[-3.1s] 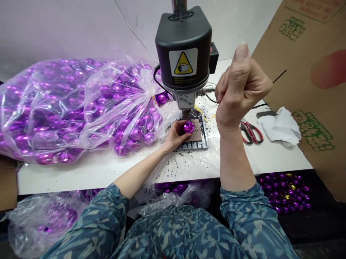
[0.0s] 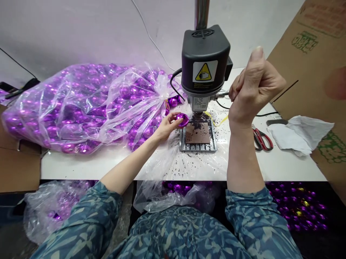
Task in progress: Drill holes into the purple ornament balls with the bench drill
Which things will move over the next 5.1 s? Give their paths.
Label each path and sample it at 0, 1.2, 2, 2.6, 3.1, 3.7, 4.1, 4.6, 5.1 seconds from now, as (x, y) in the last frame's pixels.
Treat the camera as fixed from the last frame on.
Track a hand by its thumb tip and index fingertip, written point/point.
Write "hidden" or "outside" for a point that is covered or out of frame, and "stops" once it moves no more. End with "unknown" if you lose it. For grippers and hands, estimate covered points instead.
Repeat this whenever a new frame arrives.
purple ornament ball: (183, 120) (198, 130) (198, 130) (169, 196) (172, 191) stops
purple ornament ball: hidden hidden hidden hidden (164, 105) (187, 124) (193, 129) (191, 129) (195, 131)
left hand: (183, 119)/(182, 114) (201, 135)/(196, 125) (201, 135)/(196, 126) (183, 190)/(186, 191) (172, 115)/(172, 111) (188, 120)/(184, 120) (196, 129)/(192, 124) (192, 127)/(190, 123) (197, 133)/(195, 125)
right hand: (264, 51)/(238, 91) (262, 77)/(236, 109) (255, 77)/(232, 108) (255, 48)/(239, 85) (261, 48)/(238, 87) (265, 56)/(238, 92) (263, 57)/(238, 93) (261, 55)/(237, 93) (254, 19)/(241, 64)

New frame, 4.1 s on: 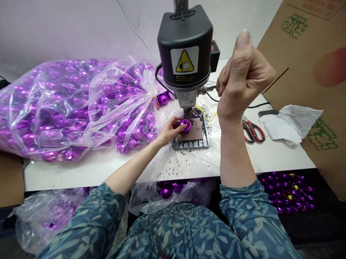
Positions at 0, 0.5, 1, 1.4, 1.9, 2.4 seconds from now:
drill feed lever with red knob: (212, 87) (214, 88) (215, 81) (215, 80) (215, 82) (213, 84)
left hand: (188, 125)/(184, 120) (184, 123)/(182, 119) (190, 129)/(188, 121) (194, 130)/(188, 121) stops
right hand: (248, 35)/(225, 84) (245, 31)/(224, 84) outside/(228, 50) outside/(228, 52) outside/(229, 58) (239, 1)/(227, 70)

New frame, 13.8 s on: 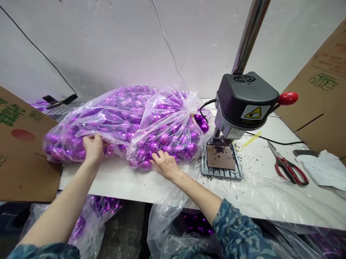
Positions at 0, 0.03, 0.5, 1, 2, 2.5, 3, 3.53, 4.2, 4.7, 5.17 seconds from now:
purple ornament ball: hidden hidden hidden (201, 153) (205, 175) (224, 178) (186, 189) (210, 160) (209, 157) (212, 152) (217, 154)
drill feed lever with red knob: (281, 103) (281, 103) (281, 103) (281, 103) (281, 103) (281, 103) (281, 103) (281, 103) (276, 109) (274, 109) (273, 111)
large clear bag of purple balls: (125, 127) (125, 128) (124, 128) (123, 128) (135, 130) stops
left hand: (104, 131)/(101, 133) (104, 132)/(99, 134) (159, 148)/(158, 145) (150, 138)/(148, 135) (202, 172)/(208, 157) (229, 192)/(232, 177) (191, 196)/(196, 186) (209, 152)/(214, 154) (214, 152)/(210, 149) (217, 153)/(209, 146) (222, 160)/(214, 148)

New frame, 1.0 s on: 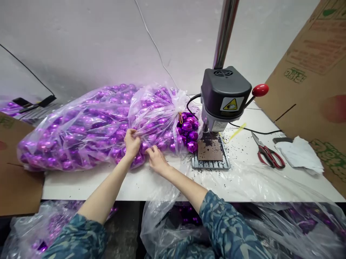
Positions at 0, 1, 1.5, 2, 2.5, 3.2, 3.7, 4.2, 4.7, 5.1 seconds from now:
purple ornament ball: (192, 147) (196, 168) (212, 168) (177, 182) (200, 153) (199, 150) (202, 145) (206, 146) (209, 147) (209, 147)
drill feed lever with red knob: (255, 95) (255, 95) (255, 95) (255, 95) (255, 95) (252, 99) (251, 100) (250, 101) (245, 107) (246, 120)
large clear bag of purple balls: (108, 127) (122, 128) stops
left hand: (140, 137)/(137, 133) (193, 165)/(197, 150) (215, 180)/(219, 166) (181, 188)/(187, 178) (198, 146)/(203, 147) (203, 145)/(199, 143) (206, 145)/(198, 140) (211, 151)/(204, 141) (214, 153)/(206, 143) (213, 153)/(206, 143)
right hand: (140, 161)/(144, 152) (193, 164)/(192, 156) (201, 190)/(200, 185) unknown

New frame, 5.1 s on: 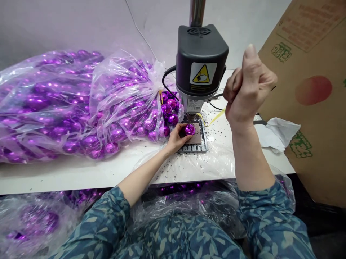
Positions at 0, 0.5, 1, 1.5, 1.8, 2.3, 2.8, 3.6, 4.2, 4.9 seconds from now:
purple ornament ball: (190, 130) (189, 130) (190, 130) (189, 130) (186, 140) hidden hidden hidden hidden hidden
purple ornament ball: hidden hidden hidden hidden hidden (172, 119) (176, 125) (188, 130) stops
drill feed lever with red knob: (219, 95) (217, 100) (217, 103) (217, 103) (219, 92) (220, 91) (221, 92) (221, 93) (219, 96) (217, 102)
left hand: (193, 136)/(187, 125) (193, 136)/(187, 125) (193, 136)/(187, 125) (193, 135)/(187, 125) (191, 149)/(186, 139) (173, 130)/(182, 126) (176, 120)/(176, 118) (190, 135)/(187, 124) stops
right hand: (269, 44)/(235, 90) (248, 83)/(231, 119) (233, 106)/(226, 127) (235, 98)/(225, 124) (267, 10)/(236, 72) (272, 33)/(235, 73) (280, 32)/(235, 74) (281, 38)/(235, 74) (265, 55)/(230, 89) (238, 101)/(225, 123)

